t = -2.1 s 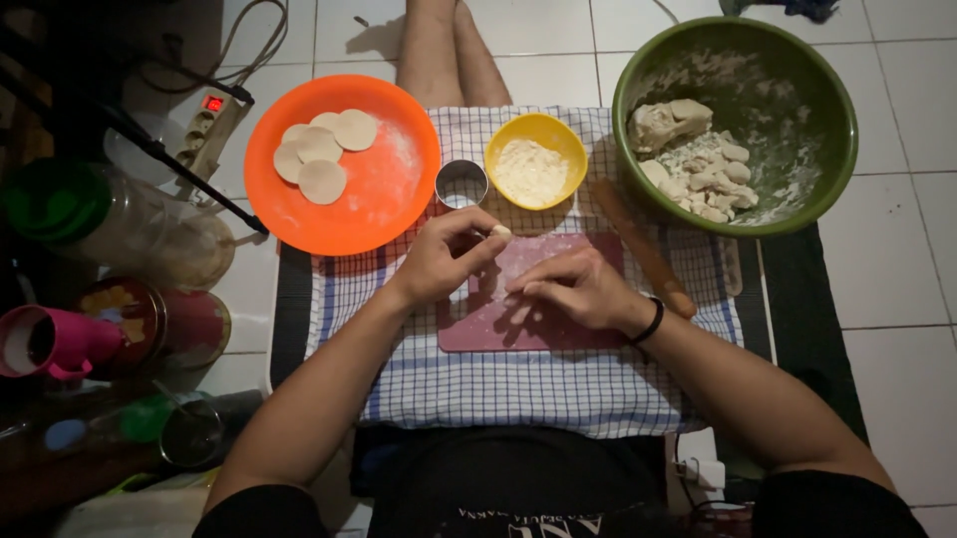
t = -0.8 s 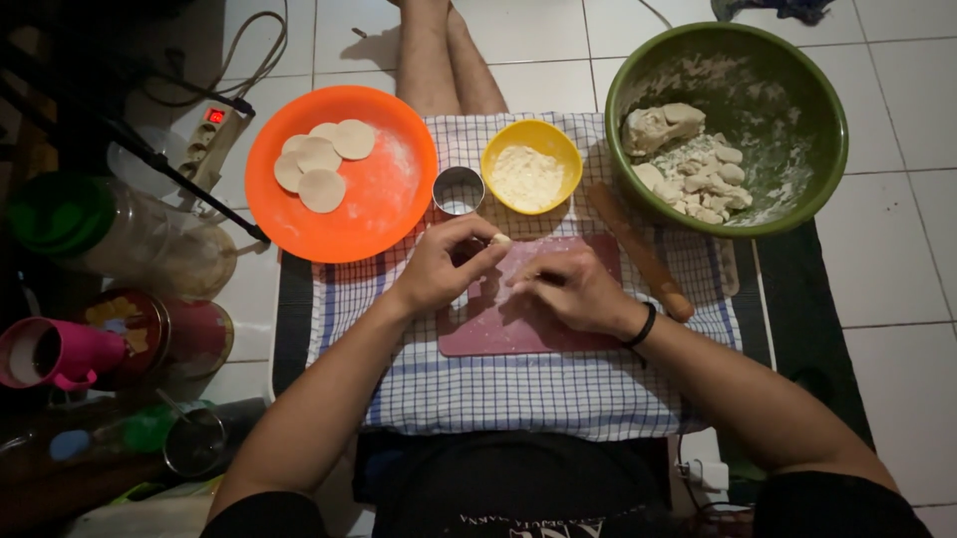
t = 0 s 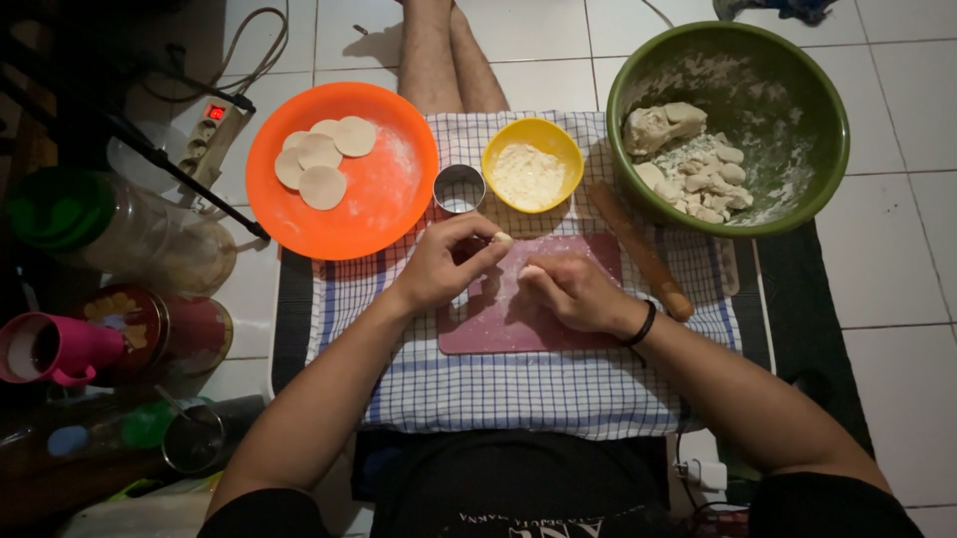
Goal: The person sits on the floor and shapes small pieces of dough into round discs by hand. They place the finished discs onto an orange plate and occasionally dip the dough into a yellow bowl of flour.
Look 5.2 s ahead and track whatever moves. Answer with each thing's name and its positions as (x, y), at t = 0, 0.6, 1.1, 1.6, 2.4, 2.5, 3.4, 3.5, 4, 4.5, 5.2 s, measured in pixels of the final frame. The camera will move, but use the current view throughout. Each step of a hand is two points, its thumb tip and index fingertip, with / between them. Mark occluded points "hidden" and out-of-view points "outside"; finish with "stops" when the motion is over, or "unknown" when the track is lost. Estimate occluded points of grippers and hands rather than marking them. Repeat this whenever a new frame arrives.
right hand: (526, 268)/(532, 294) (507, 286)/(507, 288) (516, 283)/(515, 291) (519, 283)/(523, 300) (518, 275)/(497, 282) (515, 276)/(497, 278) (511, 295)/(496, 288) (511, 303)/(506, 299) (508, 300)/(506, 298) (523, 276)/(503, 281) (517, 278)/(497, 264)

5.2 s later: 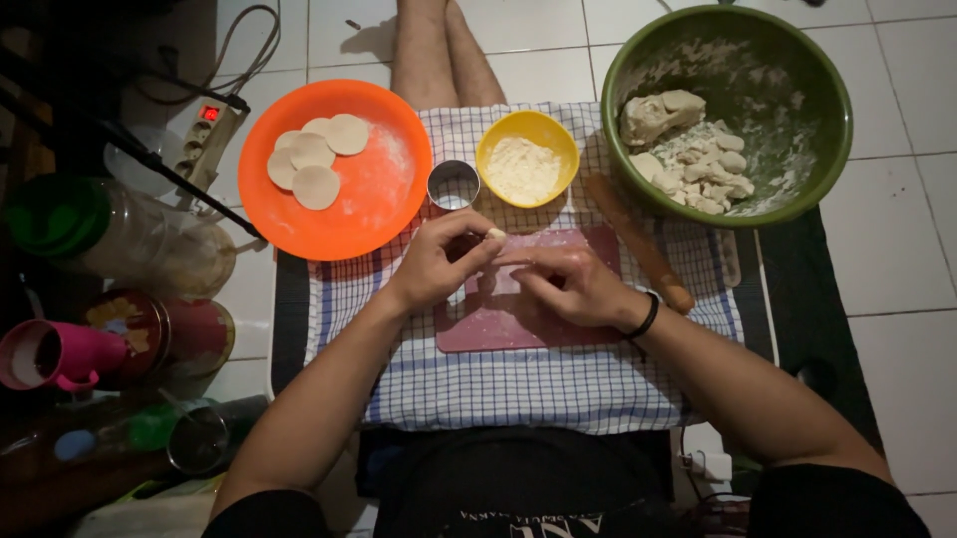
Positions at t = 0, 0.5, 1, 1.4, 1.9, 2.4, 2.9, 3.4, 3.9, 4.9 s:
small dough piece: (496, 235) (493, 232) (492, 231) (493, 230) (490, 232) (492, 233) (493, 231) (493, 230) (496, 239) (508, 257)
left hand: (506, 247)/(507, 242) (499, 241)/(501, 236) (501, 240)/(501, 237) (500, 238)/(502, 235) (500, 241)/(502, 238) (500, 242)/(502, 239) (499, 240)/(501, 238) (498, 238)/(500, 236) (508, 255)/(504, 236) (517, 274)/(508, 246)
right hand: (514, 272)/(494, 259) (536, 272)/(497, 258) (508, 284)/(496, 269) (500, 299)/(492, 279) (508, 296)/(500, 293) (502, 296)/(514, 307) (506, 290)/(498, 278) (520, 258)/(499, 261) (560, 225)/(527, 233) (510, 272)/(509, 248)

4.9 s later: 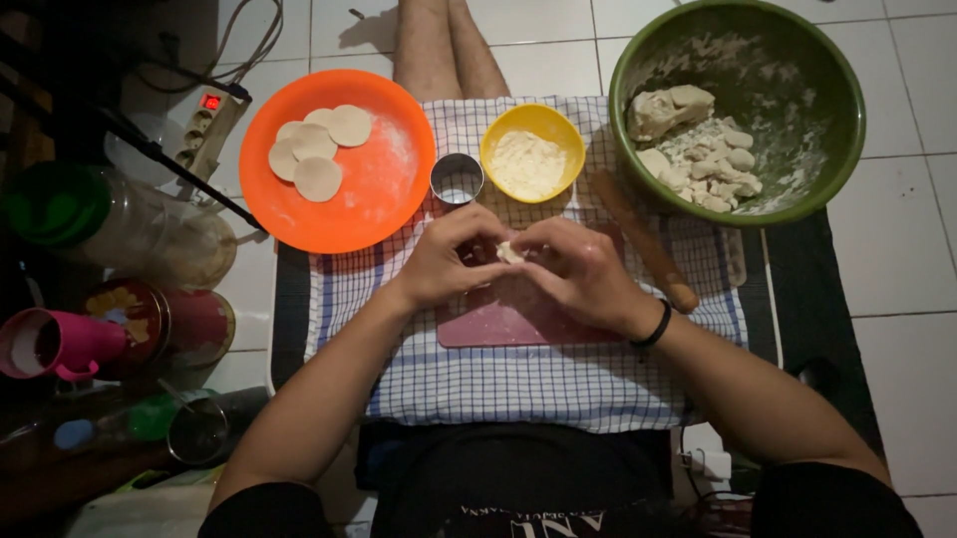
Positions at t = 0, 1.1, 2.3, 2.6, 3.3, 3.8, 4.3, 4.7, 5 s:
left hand: (519, 270)/(511, 241) (509, 250)/(512, 238) (504, 234)/(508, 222) (491, 222)/(503, 226) stops
right hand: (512, 268)/(512, 244) (529, 276)/(529, 267) (511, 301)/(502, 302) (507, 288)/(492, 280) (494, 322)/(488, 315) (557, 281)/(535, 287) (544, 287)/(531, 294) (560, 336)/(539, 333) (578, 300)/(568, 308)

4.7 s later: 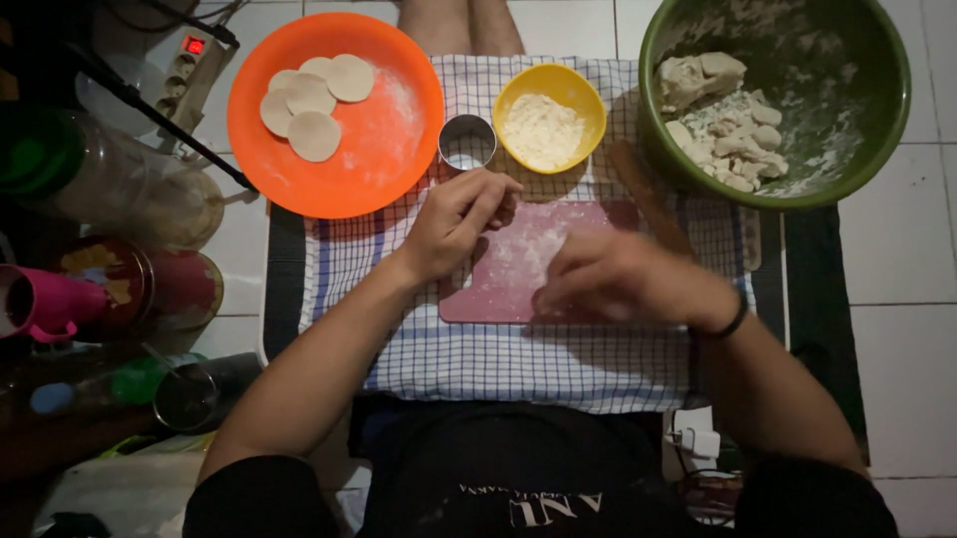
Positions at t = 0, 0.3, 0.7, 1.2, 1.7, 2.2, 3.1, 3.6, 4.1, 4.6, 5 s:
small dough piece: hidden hidden hidden hidden hidden hidden (557, 263) (550, 238) (546, 234) (567, 231) (585, 202)
right hand: (571, 314)/(548, 310) (590, 277)/(579, 285) (574, 302)/(557, 312) (571, 296)/(555, 308) (547, 313)/(537, 323) (537, 328)/(525, 335) (558, 255)/(535, 257) (560, 233)/(543, 221) (566, 225)/(539, 211) (576, 222)/(557, 216) (587, 196)/(578, 168)

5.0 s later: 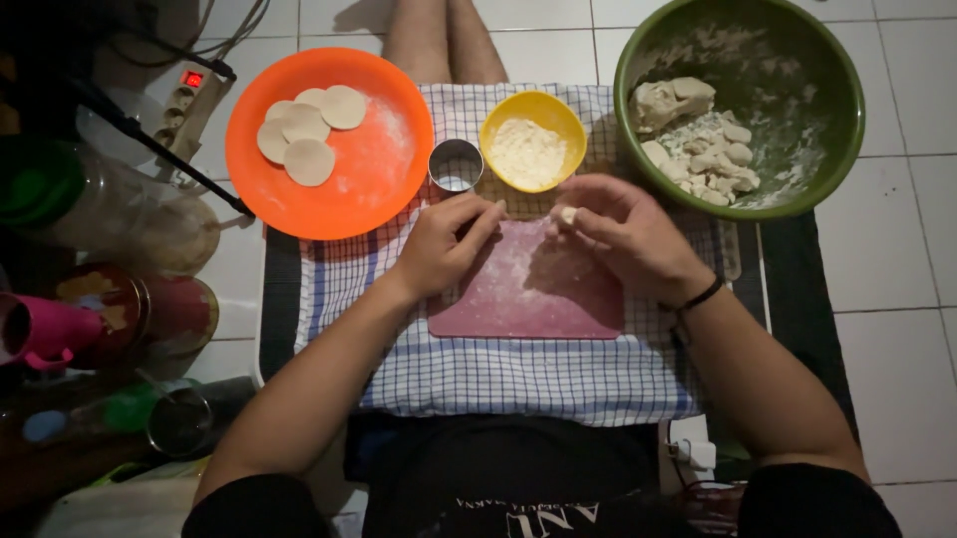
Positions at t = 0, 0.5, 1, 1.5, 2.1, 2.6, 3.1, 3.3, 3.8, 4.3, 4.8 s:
small dough piece: (567, 217) (575, 210) (565, 210) (557, 210) (527, 237) (528, 224) (529, 237) stops
left hand: (499, 212)/(502, 229) (497, 211)/(501, 228) (500, 212)/(502, 229) (513, 231)/(511, 209) (523, 246)/(519, 238) (518, 221)/(517, 225) (512, 220)/(511, 226) (511, 224)/(505, 215) (503, 216)/(507, 213) stops
right hand: (568, 212)/(559, 185) (562, 218)/(556, 193) (563, 210)/(552, 211) (561, 214)/(555, 197) (526, 239)/(524, 225) (529, 232)/(514, 210) (531, 240)/(513, 225) (523, 257)/(518, 235) (523, 247)/(507, 241) (521, 273)/(514, 227) (520, 241)/(508, 240)

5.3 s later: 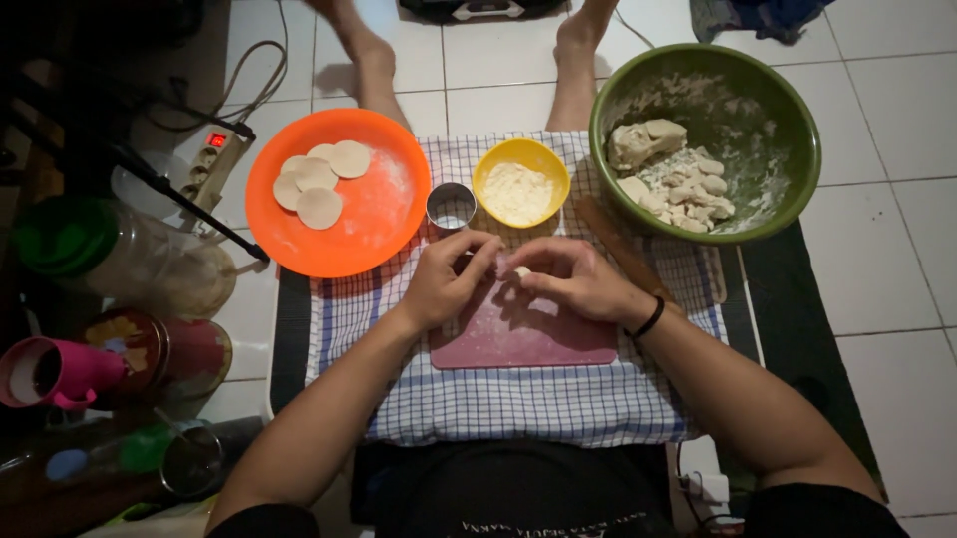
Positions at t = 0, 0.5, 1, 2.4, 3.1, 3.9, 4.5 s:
right hand: (518, 274)/(502, 256) (520, 274)/(507, 274) (514, 290)/(494, 245) (513, 280)/(496, 223) (516, 265)/(488, 254) (517, 276)/(500, 259) (518, 259)/(501, 256)

